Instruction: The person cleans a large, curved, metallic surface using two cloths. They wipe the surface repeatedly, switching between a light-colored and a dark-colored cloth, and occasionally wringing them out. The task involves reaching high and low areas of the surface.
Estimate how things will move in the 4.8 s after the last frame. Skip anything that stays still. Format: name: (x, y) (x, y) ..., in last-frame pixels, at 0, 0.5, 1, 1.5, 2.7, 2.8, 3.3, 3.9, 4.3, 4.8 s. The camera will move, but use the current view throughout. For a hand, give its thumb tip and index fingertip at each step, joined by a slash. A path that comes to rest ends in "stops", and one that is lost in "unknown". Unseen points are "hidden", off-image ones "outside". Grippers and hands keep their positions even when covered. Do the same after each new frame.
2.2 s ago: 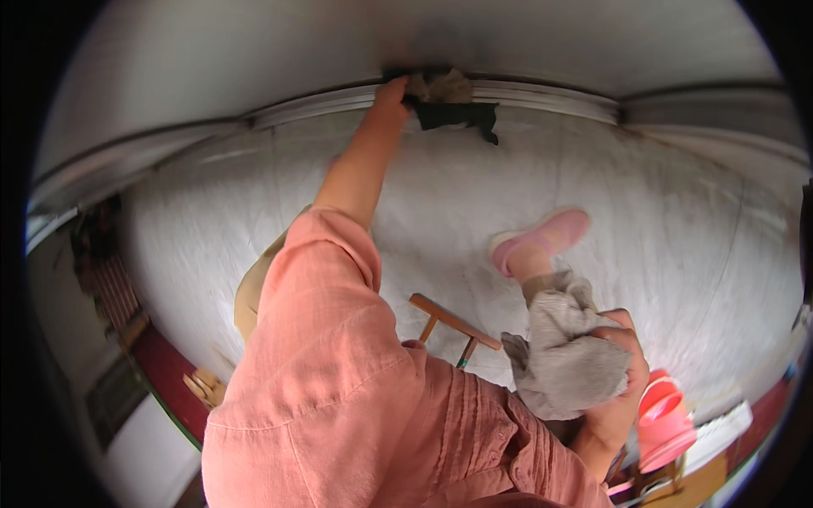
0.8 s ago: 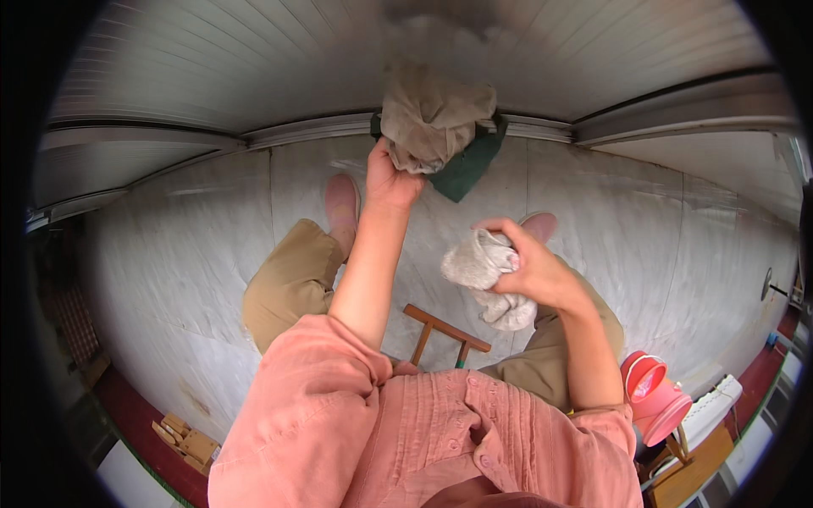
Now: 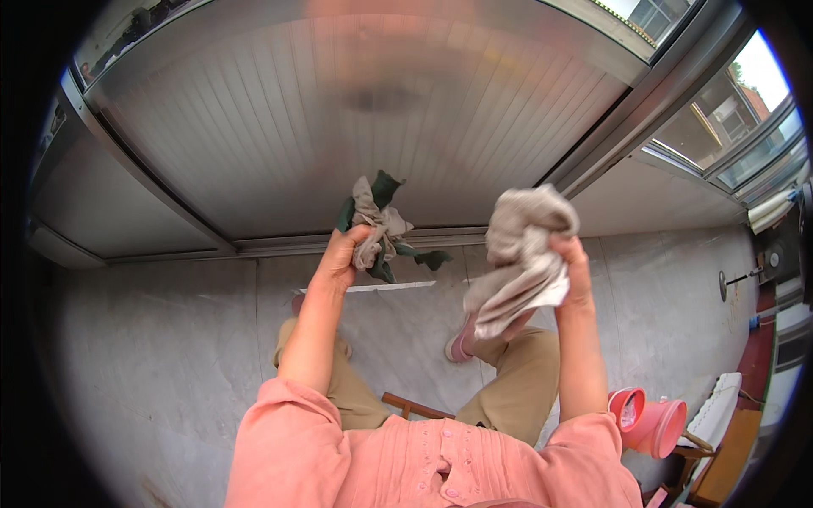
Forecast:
light grey towel: (523, 254) (491, 214) (513, 264) (461, 304) (437, 315) (442, 317) (505, 317) (527, 307) (498, 302) (491, 293)
dark green and grey rag bundle: (379, 229) (351, 206) (388, 288) (414, 349) (393, 342) (392, 355) (410, 354) (412, 299) (389, 271) (392, 236)
left hand: (370, 228)/(374, 218) (333, 202)/(341, 192) (375, 279)/(392, 275) (462, 311)/(467, 292) (434, 310)/(439, 284) (435, 328)/(445, 301) (410, 357)/(431, 327) (392, 272)/(405, 268) (387, 261)/(396, 247) (395, 214)/(396, 210)
right hand: (551, 237)/(537, 209) (525, 181)/(511, 180) (560, 240)/(541, 214) (512, 345)/(510, 332) (504, 310)/(491, 310) (473, 325)/(462, 305) (565, 284)/(548, 261) (592, 286)/(584, 272) (588, 284)/(587, 279) (583, 290)/(578, 282)

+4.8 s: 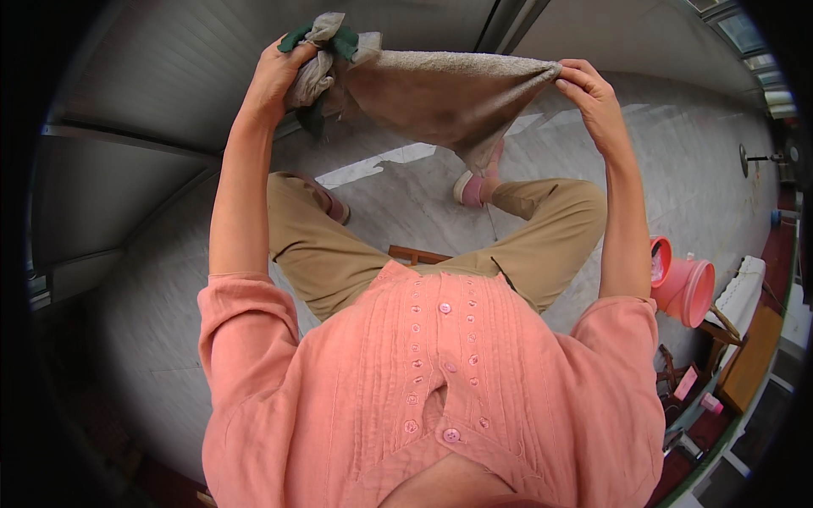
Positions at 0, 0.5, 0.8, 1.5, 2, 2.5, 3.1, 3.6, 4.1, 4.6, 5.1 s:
light grey towel: (445, 91) (481, 123) (505, 122) (453, 111) (501, 136) (539, 39) outside outside (178, 22) outside outside
dark green and grey rag bundle: (323, 63) (370, 203) (353, 196) (322, 166) (320, 151) (325, 128) (328, 131) (326, 129) (323, 136) stops
left hand: (317, 41)/(321, 40) (357, 214)/(367, 186) (345, 191)/(367, 160) (302, 111)/(334, 79) (299, 114)/(332, 91) (298, 99)/(320, 89) (299, 117)/(309, 107) (298, 124)/(307, 114) (294, 140)/(298, 130) (287, 144)/(295, 131) (290, 153)/(288, 145)
right hand: (560, 81)/(554, 75) (542, 90)/(532, 76) (562, 112)/(546, 94) (541, 125)/(522, 108) (502, 126)/(483, 116) (578, 45)/(569, 34) outside outside (225, 32)/(222, 23) outside outside

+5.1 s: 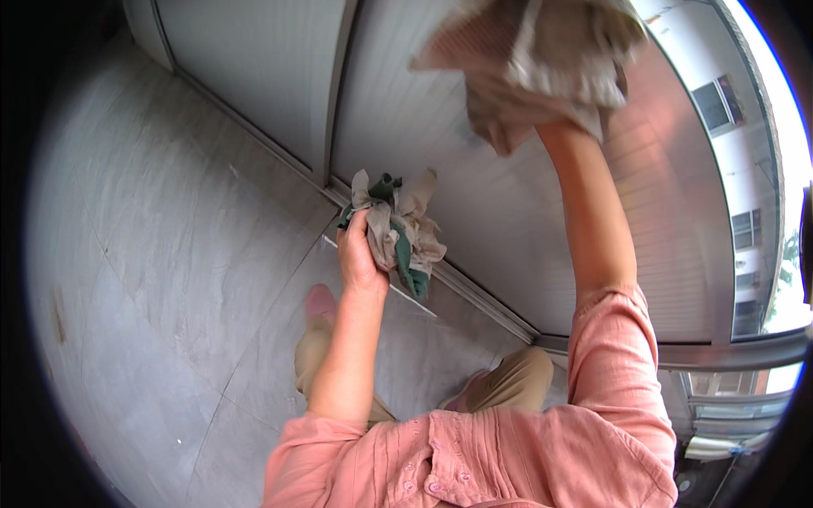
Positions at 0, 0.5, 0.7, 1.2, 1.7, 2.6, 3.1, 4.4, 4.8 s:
light grey towel: (540, 63) (465, 190) (584, 226) (407, 102) (623, 261) (558, 302) (590, 301) (551, 347) (529, 378)
dark green and grey rag bundle: (398, 231) (390, 232) (390, 227) (399, 229) (400, 230) (353, 231) (359, 234) hidden hidden
small wooden folding stool: (357, 407) (357, 407) (357, 407) (357, 407) (357, 407) (357, 407) (357, 407) (335, 426) (279, 367)
left hand: (364, 209)/(370, 199) (356, 212)/(364, 199) (354, 207)/(366, 196) (364, 213)/(361, 201) (366, 208)/(365, 199) (330, 202)/(346, 193) (344, 196)/(361, 190) (331, 441)/(318, 439) (299, 374)/(289, 367)
right hand: (537, 86)/(545, 83) (492, 200)/(496, 194) (610, 234)/(619, 214) (415, 108)/(398, 93) (655, 270)/(665, 258) (590, 291)/(593, 290) (608, 298)/(610, 286) (565, 333)/(566, 327) (550, 388)/(557, 360)

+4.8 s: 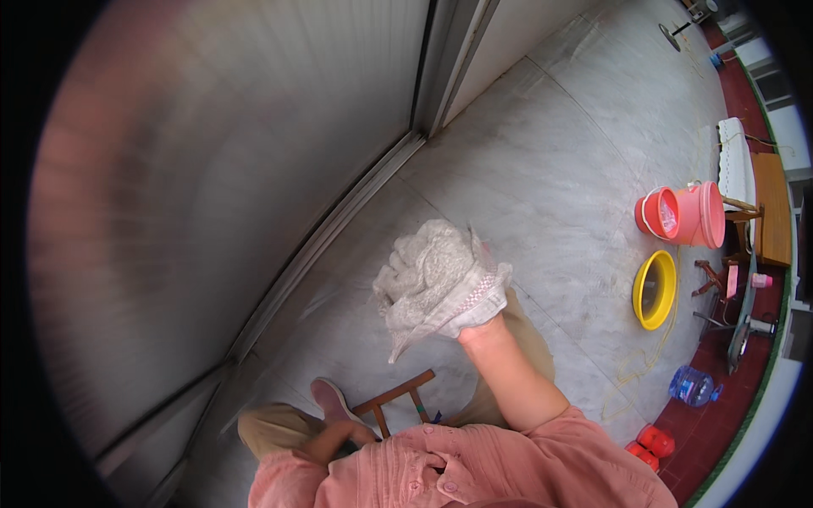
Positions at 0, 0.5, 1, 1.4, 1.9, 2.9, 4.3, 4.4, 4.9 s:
light grey towel: (438, 282) (390, 333) (243, 394) (224, 453) (119, 448) (170, 438) (233, 414) (229, 417) (257, 497)
dark green and grey rag bundle: hidden (360, 426) (312, 407) (295, 450) (299, 338) (307, 370) (335, 454) (331, 442) (287, 475)
small wooden folding stool: (399, 403) (429, 350) (429, 350) (429, 350) (429, 350) (429, 350) (357, 439) (350, 446) (350, 446)
left hand: (385, 424)/(382, 423) (356, 420)/(361, 381) (273, 408)/(268, 386) (243, 474)/(226, 443) (112, 441)/(106, 450) (158, 436)/(146, 425) (236, 409)/(218, 394) (225, 416)/(207, 400) (269, 507)/(257, 487)
right hand: (478, 238)/(435, 228) (362, 336)/(356, 285) (349, 404)/(338, 381) (322, 439)/(280, 414) (321, 348)/(298, 324) (301, 366)/(301, 366) (334, 454)/(335, 449) (333, 436)/(331, 431) (284, 476)/(269, 464)

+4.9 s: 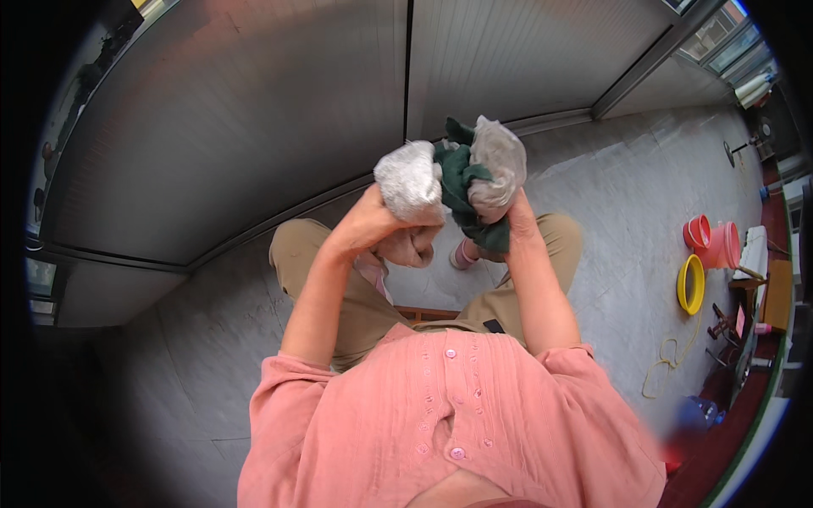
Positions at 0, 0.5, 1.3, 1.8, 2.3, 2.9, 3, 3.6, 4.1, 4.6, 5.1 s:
light grey towel: (409, 197) (345, 182) (320, 164) (319, 162) (344, 164) (329, 170) (328, 158) (327, 158) (320, 158) (311, 166) (306, 163)
dark green and grey rag bundle: (483, 180) outside outside (459, 24) (386, 116) outside outside outside outside (176, 48) outside
left hand: (426, 210)/(424, 182) (339, 163)/(340, 145) (316, 155)/(315, 140) (318, 150)/(319, 136) (343, 142)/(354, 132) (320, 137)/(331, 126) (319, 136)/(331, 125) (314, 138)/(325, 129) (306, 141)/(316, 133) (295, 148)/(302, 139) (294, 142)/(302, 133)
right hand: (499, 161)/(475, 156) outside outside (457, 4)/(451, 1) (381, 94)/(391, 81) outside outside outside outside (195, 17)/(182, 14) outside

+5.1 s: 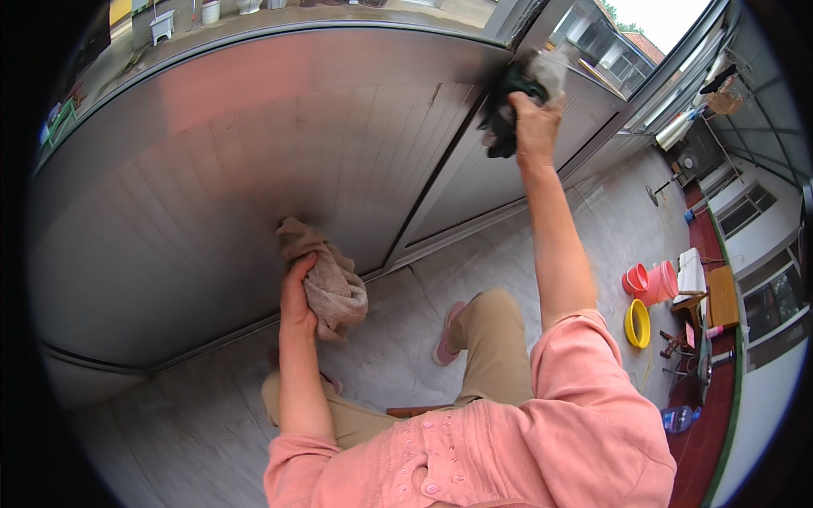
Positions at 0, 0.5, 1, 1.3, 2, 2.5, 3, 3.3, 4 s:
light grey towel: (328, 279) (335, 280) (347, 280) (344, 280) (347, 279) (340, 276) (328, 290) (300, 322) (272, 149)
dark green and grey rag bundle: (523, 95) (561, 44) outside (562, 42) (516, 88) (489, 108) (439, 102) (451, 136) (426, 308)
left hand: (314, 255)/(318, 242) (321, 258)/(323, 245) (332, 257)/(332, 242) (327, 257)/(326, 242) (332, 253)/(331, 239) (322, 254)/(324, 243) (307, 273)/(310, 257) (281, 310)/(281, 291) (338, 111)/(300, 110)
right hand: (523, 96)/(543, 87) (543, 38)/(564, 32) outside (557, 19)/(573, 0) (499, 85)/(527, 72) (464, 119)/(478, 101) (422, 123)/(443, 98) (436, 140)/(459, 124) (433, 324)/(434, 301)

